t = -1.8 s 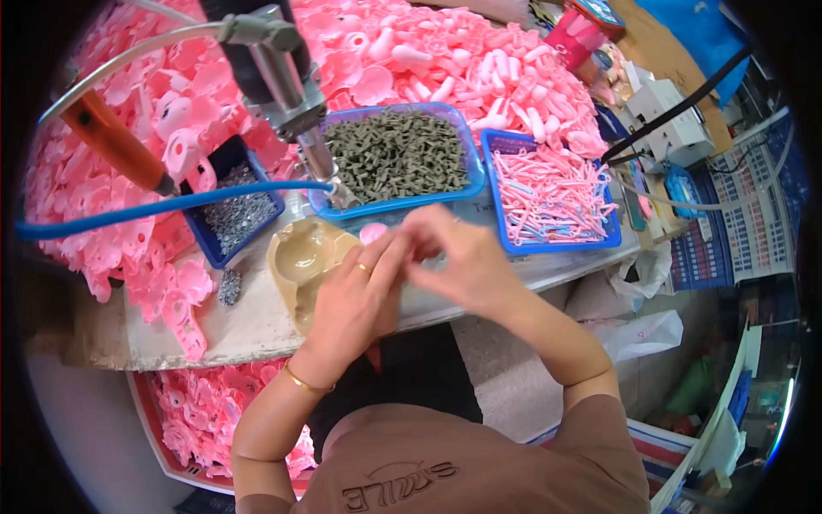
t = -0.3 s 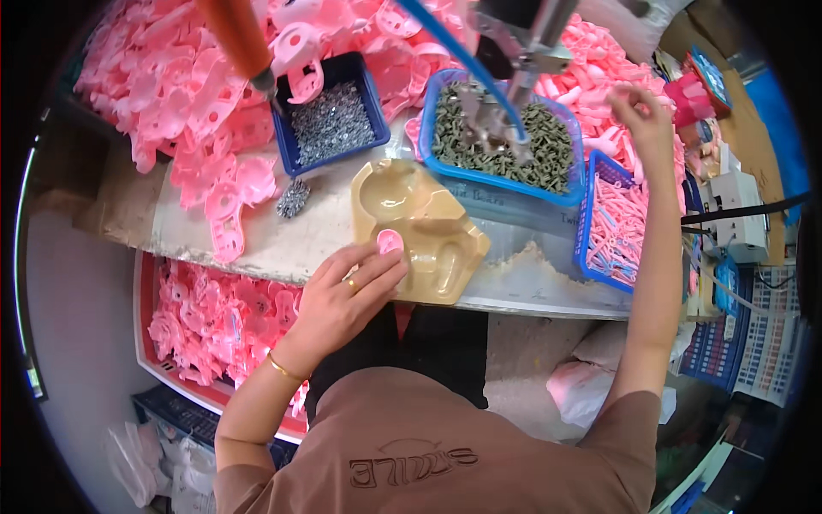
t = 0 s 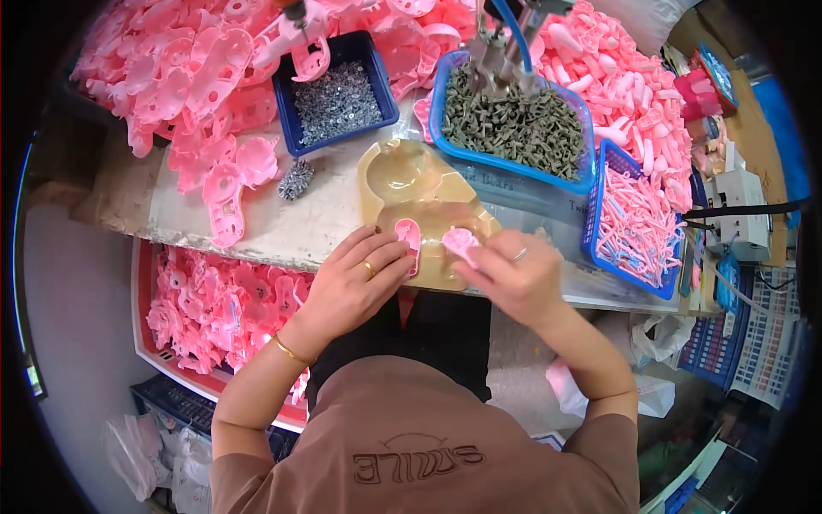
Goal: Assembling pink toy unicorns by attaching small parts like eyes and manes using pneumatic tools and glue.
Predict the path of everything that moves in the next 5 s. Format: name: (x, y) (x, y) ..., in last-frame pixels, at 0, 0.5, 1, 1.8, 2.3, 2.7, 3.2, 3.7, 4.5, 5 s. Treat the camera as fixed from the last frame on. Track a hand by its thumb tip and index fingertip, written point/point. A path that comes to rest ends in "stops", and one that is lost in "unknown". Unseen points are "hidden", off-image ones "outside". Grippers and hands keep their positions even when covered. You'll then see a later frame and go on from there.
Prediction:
pink unicorn body half shell: (234, 189) (237, 185) (305, 226) (450, 201) (428, 217) (437, 216) (440, 216) (441, 218) (432, 217) (432, 217)
pink unicorn hind leg piece: (462, 244) (466, 252) (460, 257) (457, 265) stops
left hand: (397, 277)/(412, 257) (250, 233)/(237, 220) (244, 259)/(278, 248) (341, 250)/(359, 242) (416, 260)/(418, 211) (437, 258)/(444, 206) (434, 258)/(439, 207) (446, 259)/(452, 208) (448, 278)/(451, 213) (444, 255)/(455, 215)
right hand: (463, 270)/(470, 257) (465, 271)/(471, 262) (426, 283)/(421, 258) (428, 251)/(427, 203) (479, 256)/(482, 218) (472, 261)/(476, 227) (467, 258)/(474, 226) (470, 260)/(473, 224) (495, 202)/(499, 175) (534, 114)/(530, 113)

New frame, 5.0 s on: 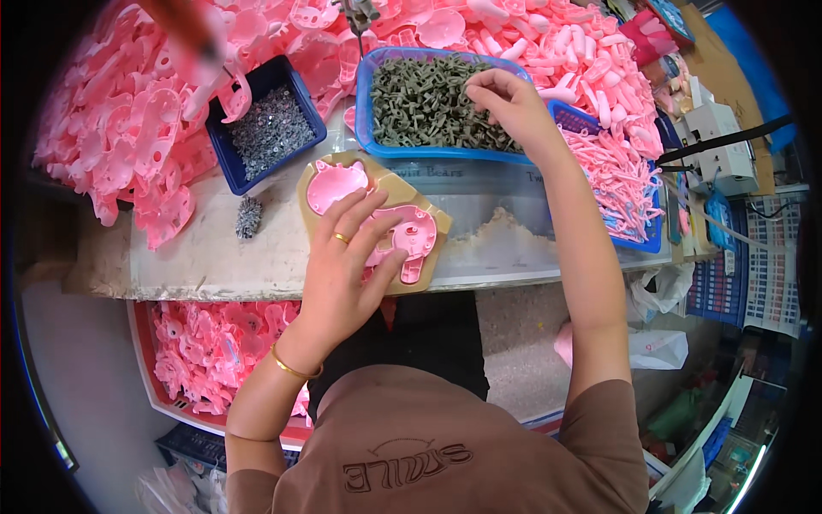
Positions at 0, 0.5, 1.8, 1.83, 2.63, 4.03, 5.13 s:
small grey-green plastic peg: (470, 90) (410, 199) (400, 224) (400, 225) (376, 235) (358, 241) (359, 236)
thin pink plastic lever: hidden hidden (424, 225) (423, 226) (394, 238) (390, 236) (404, 230)
orange electric screwdriver: (180, 21) (180, 21) (180, 21) (180, 21) (180, 21) (180, 21) (213, 50)
left hand: (399, 257)/(399, 216) (403, 210)/(404, 193) (391, 205)/(398, 209) (391, 206)/(398, 210) (356, 213)/(360, 208) (367, 269)/(361, 247) (288, 200)/(282, 187)
right hand: (467, 91)/(465, 91) (440, 189)/(431, 187) (441, 236)/(436, 213) (440, 237)/(435, 214) (397, 245)/(390, 229) (412, 237)/(416, 224) (213, 45)/outside

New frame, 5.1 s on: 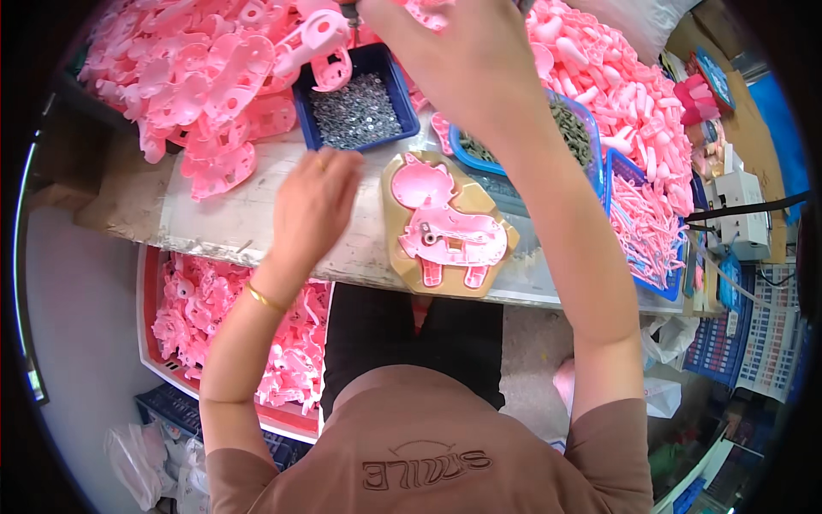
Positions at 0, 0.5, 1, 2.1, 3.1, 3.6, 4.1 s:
orange electric screwdriver: (352, 10) (371, 15) (469, 58) (538, 100) (552, 134) (423, 60) hidden
black and silver pneumatic screwdriver with blue hose: (489, 79) (489, 79) hidden hidden hidden hidden (504, 33)
left hand: (361, 182)/(358, 169) (341, 132)/(334, 132) (426, 204)/(422, 186) (459, 246)/(460, 214) (458, 260)/(454, 233) (445, 270)/(448, 236) (445, 271)/(452, 235)
right hand: (371, 4)/outside outside (385, 85)/(383, 69) (473, 141)/(452, 109) (492, 176)/(491, 156) (408, 107)/outside unknown

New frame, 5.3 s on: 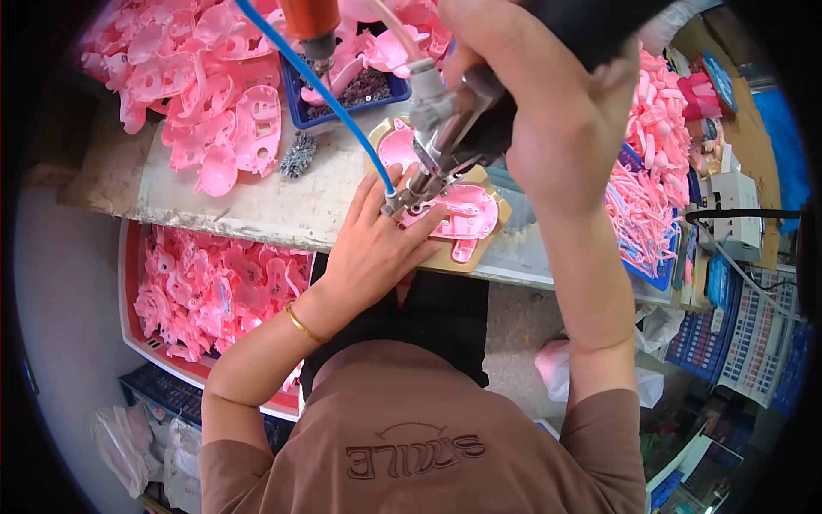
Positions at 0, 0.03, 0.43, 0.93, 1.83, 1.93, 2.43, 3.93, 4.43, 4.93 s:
pink unicorn body half shell: hidden hidden hidden hidden hidden hidden hidden (380, 200) (437, 189) (439, 196)
pink unicorn hind leg piece: (464, 249) (464, 249) (470, 284) hidden hidden hidden hidden hidden hidden hidden
pink unicorn hind leg piece: hidden hidden hidden hidden (509, 203) (490, 183) (473, 218) hidden hidden (462, 250)
black and silver pneumatic screwdriver with blue hose: (495, 103) (499, 96) outside stops
left hand: (430, 249)/(439, 212) (430, 248)/(439, 213) (389, 268)/(388, 251) (213, 313)/(198, 260) (479, 211)/(505, 190) (467, 211)/(489, 197) (454, 258)/(470, 241) (311, 227)/(323, 222) (377, 235)/(387, 199) (416, 243)/(422, 177)

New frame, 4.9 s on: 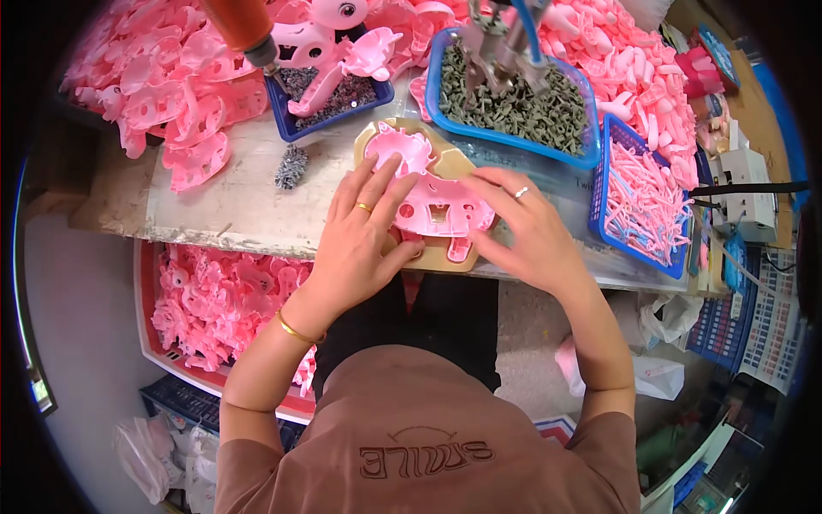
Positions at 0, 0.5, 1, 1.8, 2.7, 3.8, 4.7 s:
small grey-green plastic peg: hidden hidden hidden (510, 187) (483, 212) (472, 226) hidden
right hand: (475, 232)/(470, 182) (467, 235)/(462, 187) (522, 125)/(519, 116) (498, 191)/(486, 199) (622, 175)/(626, 171) (481, 240)/(478, 223) (424, 214)/(424, 203)

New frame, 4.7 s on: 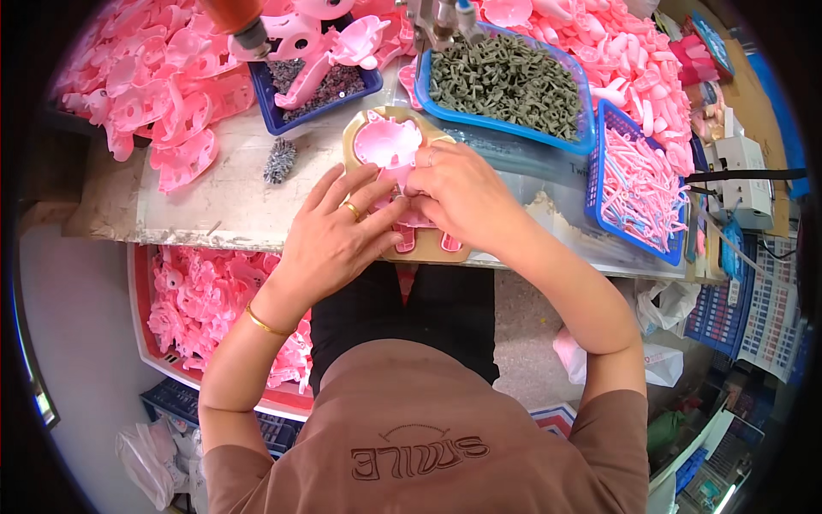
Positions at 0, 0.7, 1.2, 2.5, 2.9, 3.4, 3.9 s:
orange electric screwdriver: (235, 15) hidden hidden outside outside (549, 7) (562, 28)
left hand: (394, 232)/(399, 201) (396, 235)/(399, 204) (396, 233)/(401, 202) (331, 94)/(329, 97) (325, 100)/(323, 99) (452, 199)/(451, 183) (461, 209)/(456, 192)
right hand: (417, 204)/(417, 192) (449, 212)/(458, 199) (451, 201)/(461, 195) outside outside (441, 61)/(414, 18) (458, 70)/(432, 29)

